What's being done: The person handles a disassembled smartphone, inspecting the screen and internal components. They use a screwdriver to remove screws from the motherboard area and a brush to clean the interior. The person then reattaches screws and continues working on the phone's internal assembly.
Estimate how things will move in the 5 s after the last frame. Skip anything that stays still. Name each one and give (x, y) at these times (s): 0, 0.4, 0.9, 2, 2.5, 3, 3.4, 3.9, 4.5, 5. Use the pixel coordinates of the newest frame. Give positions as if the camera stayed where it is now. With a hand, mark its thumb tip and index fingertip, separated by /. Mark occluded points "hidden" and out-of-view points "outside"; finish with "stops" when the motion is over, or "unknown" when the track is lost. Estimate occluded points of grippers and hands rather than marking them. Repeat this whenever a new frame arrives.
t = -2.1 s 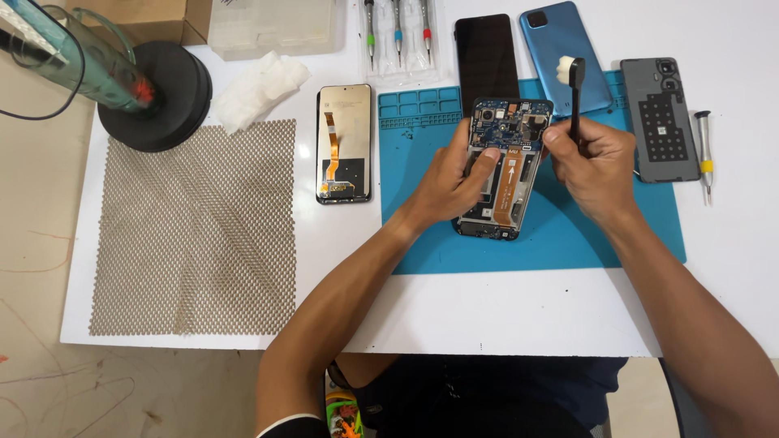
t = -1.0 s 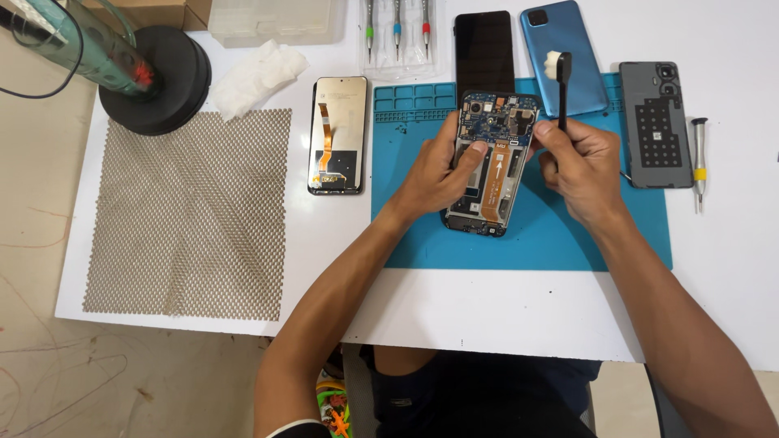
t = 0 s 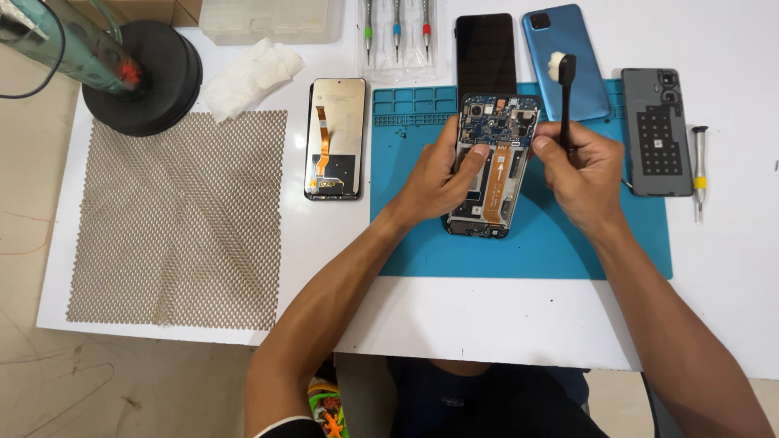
black toothbrush with white bristles: (565, 125) (558, 142) (553, 148) (574, 132) (582, 134) (571, 156) (571, 147) (566, 145) (569, 140) (622, 100)
left hand: (482, 147)/(486, 126) (479, 146)/(482, 126) (478, 144)/(463, 94) (488, 154)/(472, 97) (491, 156)/(476, 99) (491, 156)/(477, 99) (491, 156)/(473, 98) (492, 153)/(475, 97) (492, 152)/(477, 97) (482, 145)/(468, 97)
right hand: (540, 140)/(531, 137) (525, 148)/(536, 113) (521, 154)/(532, 116) (534, 143)/(545, 126) (550, 140)/(551, 130) (540, 151)/(548, 132) (540, 154)/(543, 129) (540, 151)/(546, 131) (541, 154)/(550, 136) (595, 138)/(583, 131)

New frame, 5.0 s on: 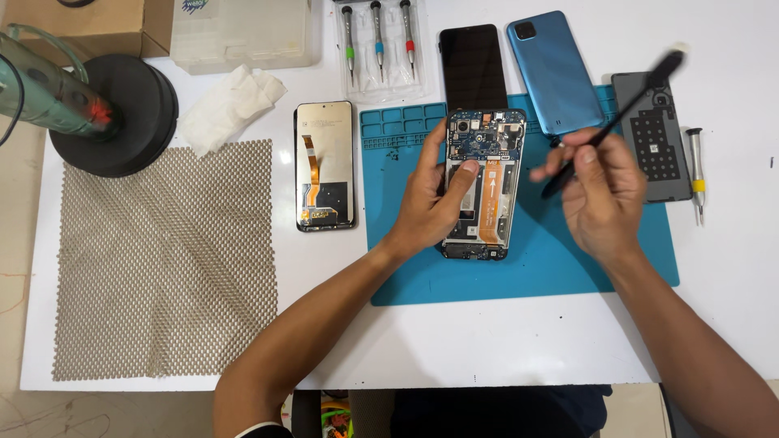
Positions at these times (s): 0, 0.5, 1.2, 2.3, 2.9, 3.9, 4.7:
opened smartphone chassis with exposed motherboard: (481, 184) (477, 182) (475, 182) (482, 187) (486, 190) (481, 198) (477, 206)
black toothbrush with white bristles: (612, 124) (619, 120) (538, 182) stops
silver screwdriver with orange band: (555, 144) (555, 144) (589, 166) (611, 151) (612, 151) (603, 156) (607, 183)
left hand: (472, 167)/(454, 117) (467, 164)/(451, 116) (465, 165)/(449, 117) (473, 171)/(457, 122) (477, 175)/(462, 125) (501, 177)/(478, 147) (515, 186)/(487, 162)
right hand: (586, 154)/(573, 148) (585, 140)/(582, 136) (591, 174)/(602, 159) (593, 147)/(587, 144) (589, 147)/(585, 145) (581, 152)/(581, 147) (571, 180)/(583, 168)

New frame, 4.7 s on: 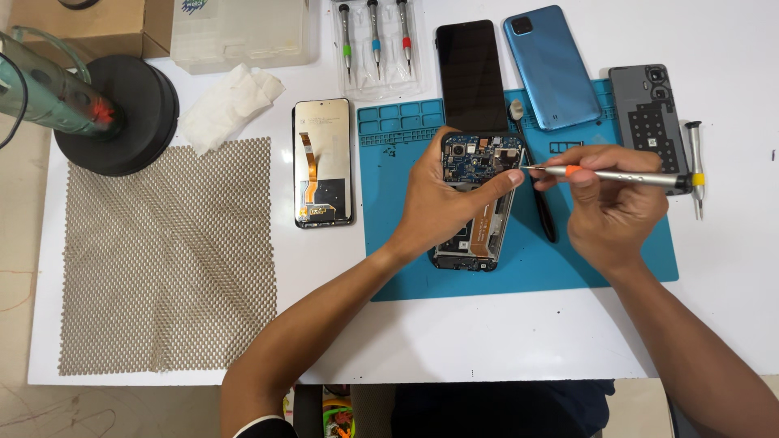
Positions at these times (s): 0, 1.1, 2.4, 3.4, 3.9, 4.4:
silver screwdriver with orange band: (607, 175) (612, 176) (630, 180) (609, 163) stops
right hand: (573, 173)/(585, 160) (584, 172)/(590, 167) (607, 176)/(613, 167) (591, 163)/(592, 159) (592, 160)/(593, 158) (598, 159)/(597, 158)

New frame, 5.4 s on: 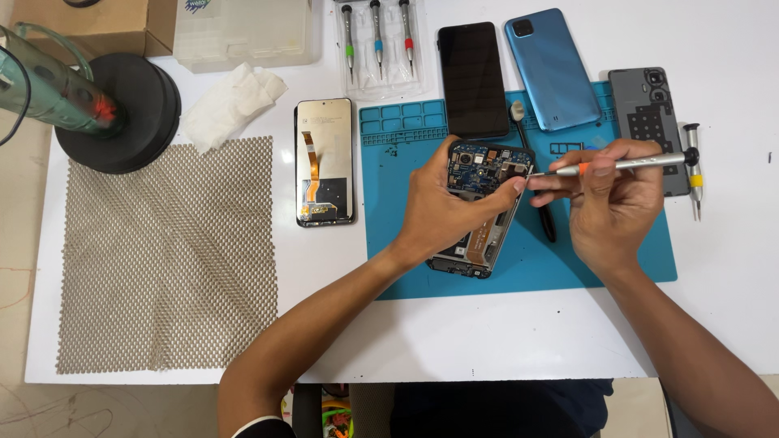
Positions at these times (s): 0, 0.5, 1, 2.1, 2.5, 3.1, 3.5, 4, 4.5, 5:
opened smartphone chassis with exposed motherboard: (480, 208) (479, 209) (476, 210) (481, 165) (488, 160) (498, 152) (499, 149) (500, 135) (501, 127) (504, 110)
silver screwdriver with orange band: (615, 165) (612, 162) (657, 156) hidden hidden hidden hidden hidden hidden hidden
left hand: (518, 186)/(497, 158) (517, 186)/(497, 157) (518, 184)/(496, 161) (466, 153)/(462, 118) (472, 156)/(465, 114) (490, 180)/(467, 111) (489, 178)/(465, 109) (488, 175)/(466, 109) (485, 173)/(474, 118) (491, 180)/(481, 125)
right hand: (600, 162)/(598, 162) (590, 161)/(595, 159) (643, 140)/(639, 143) (514, 162)/(518, 137) (508, 165)/(515, 138) (518, 162)/(525, 130) (519, 161)/(526, 124) (521, 167)/(528, 129) (522, 167)/(526, 133) (533, 162)/(530, 125)

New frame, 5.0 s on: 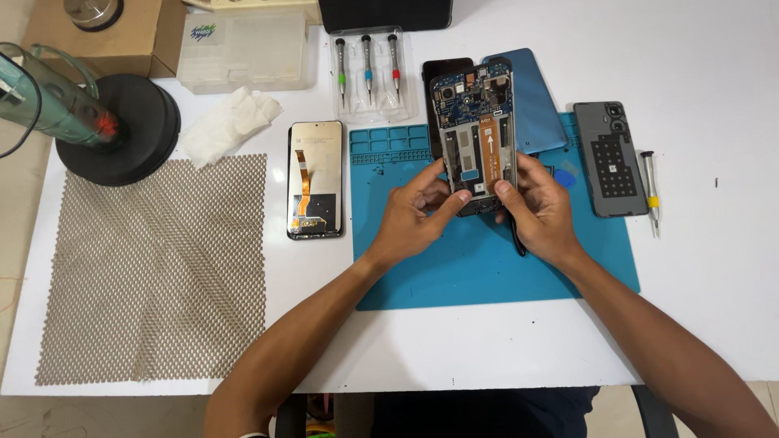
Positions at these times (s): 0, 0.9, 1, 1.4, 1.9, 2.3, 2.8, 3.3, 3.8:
opened smartphone chassis with exposed motherboard: (476, 139) (488, 146) (487, 146) (490, 147) (487, 147) (494, 149) (498, 153) (483, 144) (482, 143)
left hand: (466, 199)/(456, 152) (469, 204)/(465, 155) (469, 204)/(466, 155) (470, 204)/(466, 157) (469, 204)/(465, 155) (473, 208)/(471, 162) (473, 206)/(470, 159) (466, 199)/(459, 154) (465, 198)/(459, 153)
right hand: (501, 184)/(499, 153) (502, 178)/(515, 153) (507, 174)/(516, 152) (513, 173)/(523, 148) (509, 175)/(526, 153) (510, 174)/(520, 166) (516, 180)/(523, 183) (514, 173)/(520, 163) (506, 181)/(511, 160)

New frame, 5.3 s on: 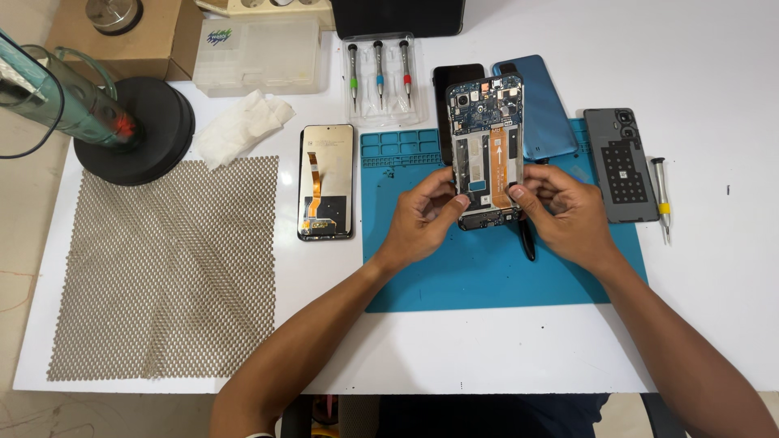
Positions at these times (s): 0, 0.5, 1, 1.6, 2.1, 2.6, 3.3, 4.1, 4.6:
opened smartphone chassis with exposed motherboard: (487, 152) (486, 154) (487, 154) (469, 175) (460, 184) (459, 185) (457, 188) (480, 178) (477, 192)
left hand: (463, 200)/(471, 174) (464, 200)/(472, 172) (462, 203)/(470, 173) (467, 202)/(471, 184) (450, 190)/(464, 189) (452, 194)/(462, 195) (451, 192)/(461, 204) (471, 211)/(483, 183) (479, 224)/(470, 167)
right hand: (515, 193)/(511, 176) (515, 194)/(511, 177) (514, 195)/(510, 174) (507, 205)/(503, 183) (498, 212)/(494, 189) (499, 212)/(495, 191) (496, 214)/(494, 193) (474, 249)/(492, 184) (481, 250)/(487, 191)

